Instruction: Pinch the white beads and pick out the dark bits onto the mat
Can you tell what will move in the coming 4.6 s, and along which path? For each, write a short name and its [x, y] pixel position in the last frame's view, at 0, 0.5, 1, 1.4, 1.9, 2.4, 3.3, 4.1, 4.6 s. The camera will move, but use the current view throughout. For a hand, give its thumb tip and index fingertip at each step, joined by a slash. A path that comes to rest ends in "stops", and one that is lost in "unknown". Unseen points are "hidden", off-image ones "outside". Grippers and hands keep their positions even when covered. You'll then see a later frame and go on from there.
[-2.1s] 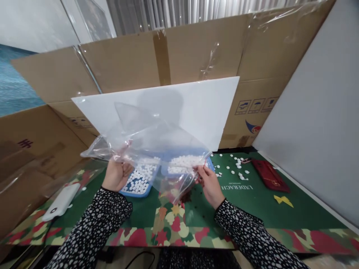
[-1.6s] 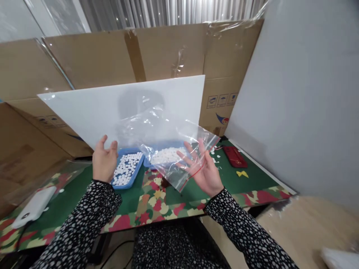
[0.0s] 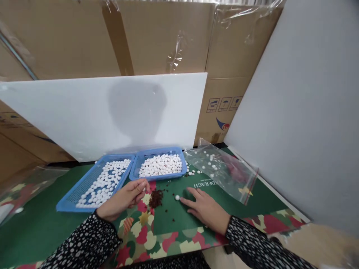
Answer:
left hand: [147, 182]/[148, 194] [148, 178]/[150, 184] [150, 181]/[149, 187] [150, 185]/[152, 187] [153, 191]/[153, 191] [152, 186]/[153, 188] stops
right hand: [190, 209]/[180, 200] [163, 200]/[161, 195] [192, 174]/[190, 175] [196, 170]/[194, 170] [170, 195]/[169, 196] [171, 189]/[170, 193] [155, 185]/[157, 186] [155, 188]/[154, 188] [155, 188]/[155, 189]

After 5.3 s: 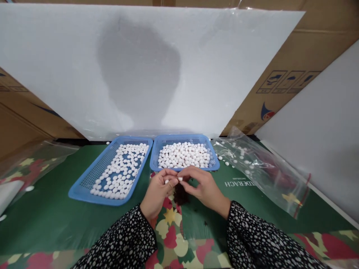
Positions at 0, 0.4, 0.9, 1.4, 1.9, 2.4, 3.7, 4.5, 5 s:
white bead: [167, 182] [172, 179] [183, 186] [180, 183] [180, 186] hidden hidden hidden hidden
white bead: hidden hidden hidden hidden hidden [221, 209] [179, 182] hidden hidden
left hand: [179, 177]/[177, 176] [177, 179]/[179, 181] [186, 186]/[184, 182] [183, 183]/[182, 182] [184, 185]/[182, 186] [182, 181]/[181, 181] [182, 181]/[179, 180] [141, 169]/[144, 163] [128, 181]/[121, 170]
right hand: [183, 181]/[178, 178] [196, 189]/[191, 192] [193, 186]/[193, 188] [184, 185]/[185, 187] [182, 186]/[183, 182] [209, 218]/[209, 216] [182, 182]/[183, 184] [193, 157]/[190, 152] [204, 176]/[197, 175]

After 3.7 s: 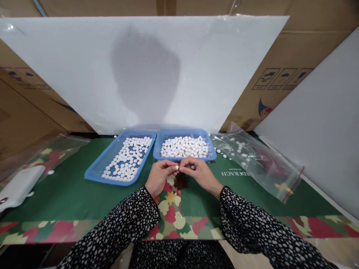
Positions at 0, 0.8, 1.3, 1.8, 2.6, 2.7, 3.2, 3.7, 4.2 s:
handful of white beads: hidden hidden hidden hidden [173, 158] [173, 158] [173, 160] [174, 161] [165, 153]
left hand: [180, 166]/[178, 166] [145, 157]/[147, 152] [133, 169]/[126, 160] unknown
right hand: [180, 167]/[181, 170] [191, 146]/[188, 143] [200, 164]/[194, 164] [194, 170]/[192, 172] [182, 159]/[185, 158] [181, 161]/[184, 161] [179, 164]/[180, 165] [179, 164]/[182, 165] [191, 150]/[188, 145]

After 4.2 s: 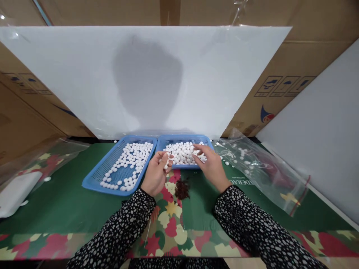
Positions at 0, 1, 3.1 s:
handful of white beads: [167, 161] [170, 172] [163, 174]
left hand: [171, 154]/[169, 157] [180, 164]/[178, 168] [179, 172]/[176, 172]
right hand: [194, 158]/[191, 152] [190, 181]/[188, 182] unknown

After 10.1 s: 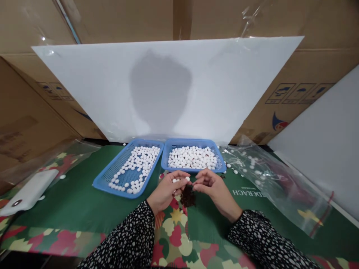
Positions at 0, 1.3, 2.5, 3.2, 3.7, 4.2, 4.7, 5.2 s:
handful of white beads: [179, 181] [178, 180] [180, 184] [181, 184] [182, 191] [176, 190] [181, 183] [181, 182]
left hand: [190, 178]/[189, 177] [190, 179]/[187, 182] [189, 178]/[189, 181] [193, 184]/[190, 184] [194, 181]/[190, 192] [185, 175]/[186, 175] [191, 178]/[193, 178] [193, 181]/[188, 182]
right hand: [193, 186]/[198, 181] [190, 181]/[191, 183] [199, 185]/[197, 188] [196, 182]/[194, 183] [192, 185]/[192, 188] [231, 152]/[231, 153] [196, 178]/[195, 181] [193, 179]/[192, 182]

